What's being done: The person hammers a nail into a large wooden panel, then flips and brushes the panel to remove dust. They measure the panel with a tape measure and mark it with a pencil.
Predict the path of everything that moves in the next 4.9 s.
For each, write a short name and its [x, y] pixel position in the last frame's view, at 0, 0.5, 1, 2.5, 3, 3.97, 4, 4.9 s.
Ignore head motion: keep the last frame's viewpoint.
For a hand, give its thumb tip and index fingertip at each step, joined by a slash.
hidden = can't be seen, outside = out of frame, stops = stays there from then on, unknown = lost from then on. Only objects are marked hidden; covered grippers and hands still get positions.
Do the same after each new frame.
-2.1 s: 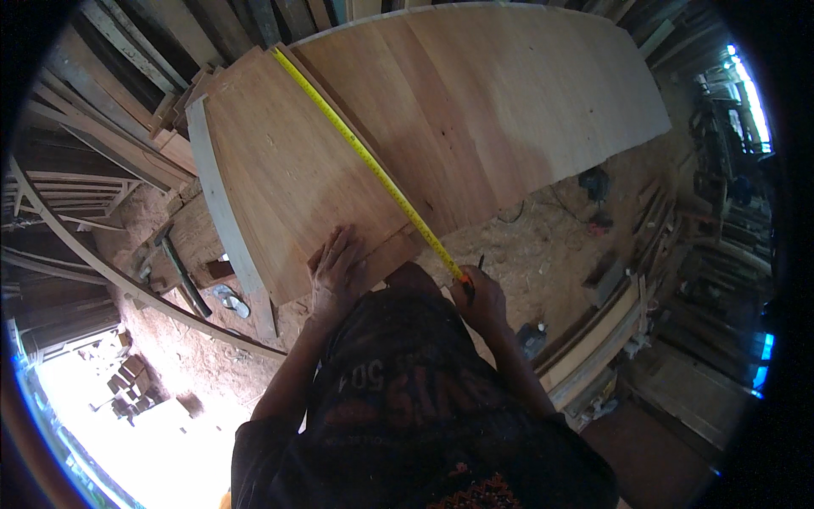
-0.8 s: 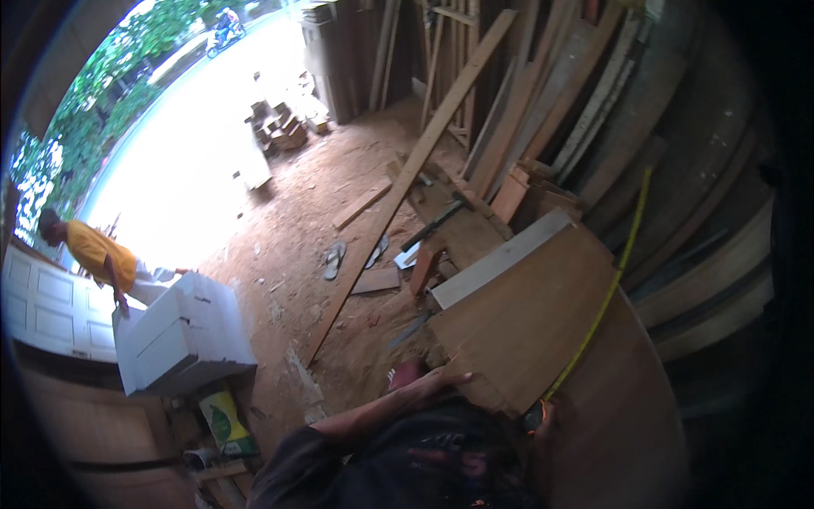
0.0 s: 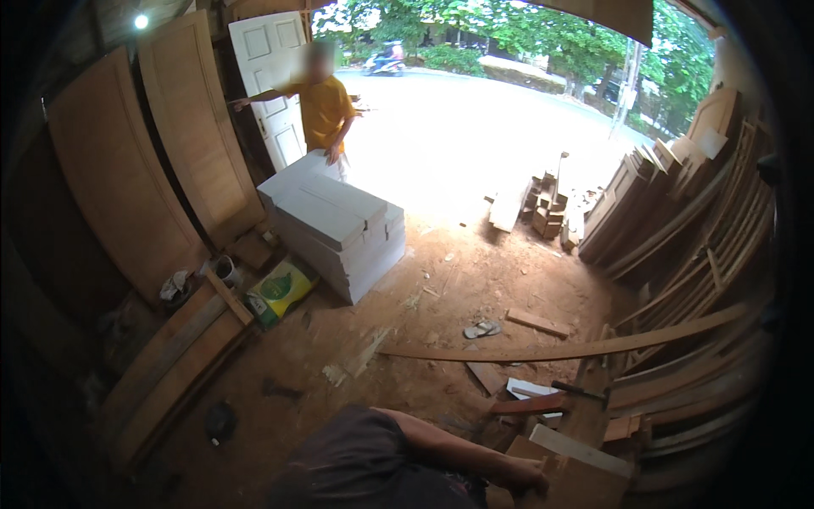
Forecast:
orange tape measure with yellow blade: hidden hidden outside outside outside [458, 496] [456, 493] [442, 470]
small plywood sheet: [579, 484] [590, 470] [657, 414] [626, 459] stops
left hand: [546, 489]/[554, 487] [560, 465]/[568, 456] [620, 403]/[619, 407] [639, 443]/[634, 448] [546, 482]/[535, 488] [483, 498]/[473, 505] [479, 495]/[470, 502] [466, 465]/[460, 472]
right hand: [544, 500]/[548, 496] outside outside outside outside outside outside unknown

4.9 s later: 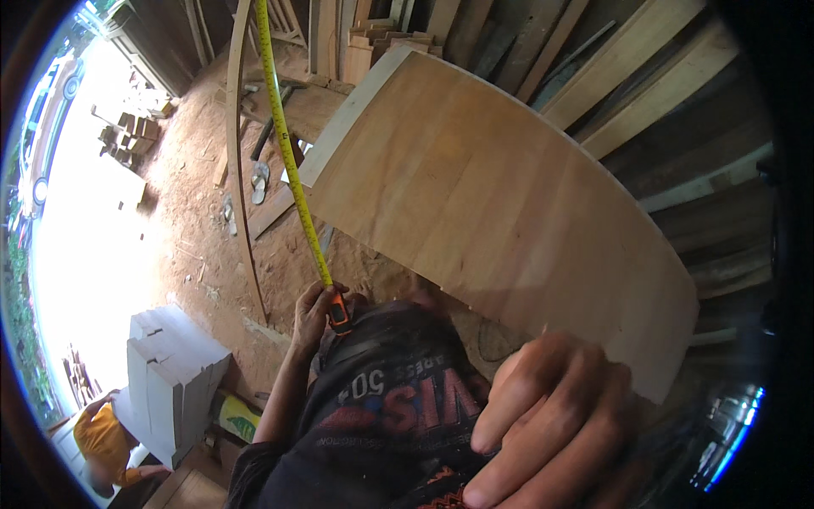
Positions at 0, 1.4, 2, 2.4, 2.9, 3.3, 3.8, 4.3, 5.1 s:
orange tape measure with yellow blade: [338, 313] [341, 271] [326, 286] [320, 282] [320, 283] [318, 282] [319, 282] [320, 282] [329, 290]
dark pencil: hidden [506, 226] [516, 221] [503, 190] [388, 146] [374, 158] stops
left hand: [331, 287]/[342, 288] [353, 243]/[356, 251] [339, 259]/[342, 270] [335, 254]/[338, 268] [337, 254]/[340, 273] [336, 250]/[339, 270] [337, 251]/[339, 272] [337, 252]/[339, 271] [344, 259]/[348, 278]
right hand: outside [488, 228]/[497, 215] [496, 222]/[501, 211] [490, 175]/[487, 173] [372, 156]/[373, 162] [364, 172]/[368, 173] stops

